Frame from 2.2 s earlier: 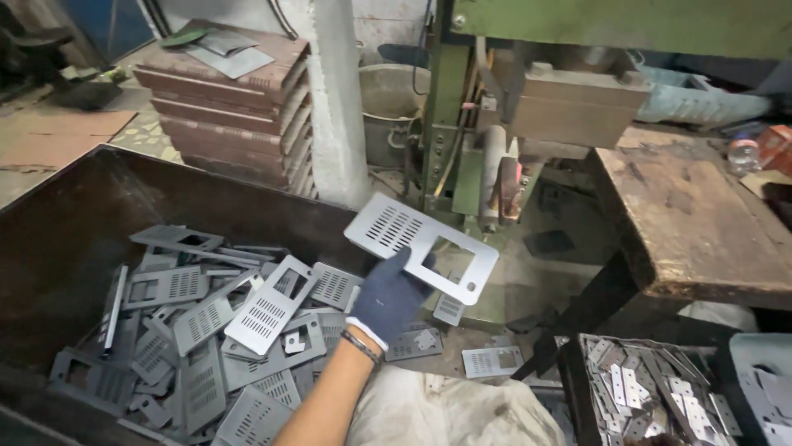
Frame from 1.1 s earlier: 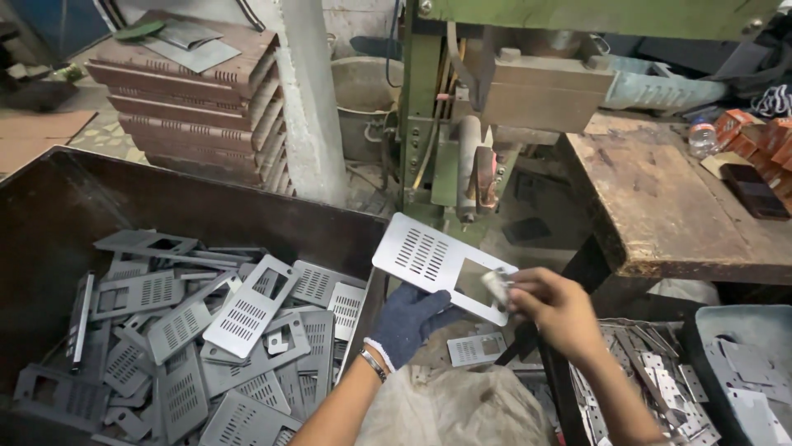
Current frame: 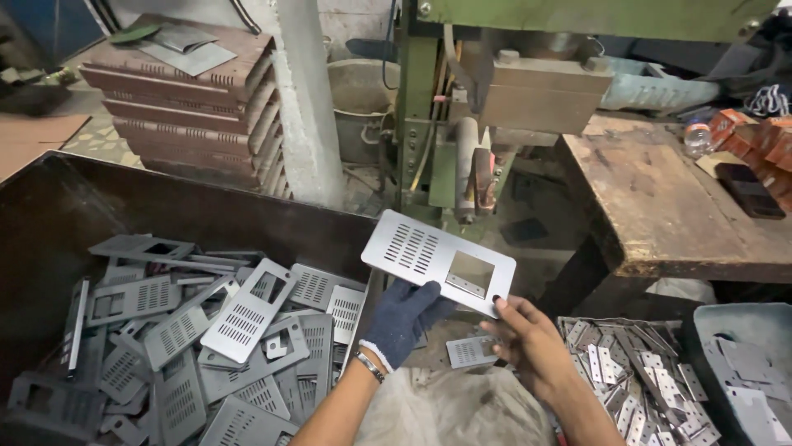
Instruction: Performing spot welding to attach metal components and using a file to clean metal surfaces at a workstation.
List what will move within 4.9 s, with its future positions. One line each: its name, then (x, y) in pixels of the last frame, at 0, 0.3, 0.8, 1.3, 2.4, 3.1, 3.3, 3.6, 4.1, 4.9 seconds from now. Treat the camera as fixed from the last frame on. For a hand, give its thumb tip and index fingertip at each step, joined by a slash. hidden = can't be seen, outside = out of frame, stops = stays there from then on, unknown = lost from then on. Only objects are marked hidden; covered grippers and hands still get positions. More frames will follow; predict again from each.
grey vented metal panel with square cutout: (439, 261) (441, 260) (441, 259) (440, 259) (462, 209) (458, 161) (459, 161) (457, 162) (470, 161) (471, 164)
small metal hinge: (465, 286) (467, 287) (468, 288) (468, 285) (499, 234) (493, 174) (494, 174) (497, 174) (504, 171) hidden
left hand: (433, 286)/(437, 270) (433, 286)/(437, 272) (435, 289)/(440, 279) (433, 289)/(436, 274) (461, 242)/(464, 234) (461, 177)/(455, 173) (462, 178)/(456, 175) (462, 177)/(459, 179) (450, 174)/(447, 171) (453, 173)/(450, 170)
right hand: (504, 302)/(497, 302) (500, 301)/(495, 298) (504, 299)/(499, 295) (505, 297)/(500, 293) (542, 243)/(534, 238) (534, 179)/(528, 178) (537, 179)/(531, 180) (533, 179)/(529, 183) (545, 175)/(544, 181) (549, 181)/(550, 188)

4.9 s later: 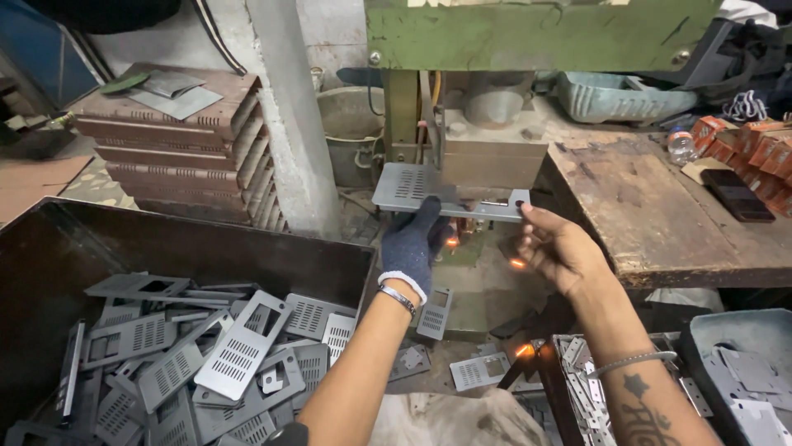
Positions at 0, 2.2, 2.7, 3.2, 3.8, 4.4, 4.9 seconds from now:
grey vented metal panel with square cutout: (450, 195) hidden hidden (453, 376) (461, 317) stops
small metal hinge: hidden hidden hidden (443, 400) (441, 340) stops
small flat notched metal cover plate: hidden hidden (657, 372) (514, 361) (464, 350) (462, 352) (456, 349)
right hand: (527, 208)/(529, 214) (775, 422)/(787, 430) (674, 392)/(683, 374) (532, 372)/(532, 349) (478, 353)/(482, 333) (488, 339)/(491, 322) (484, 335)/(486, 322)

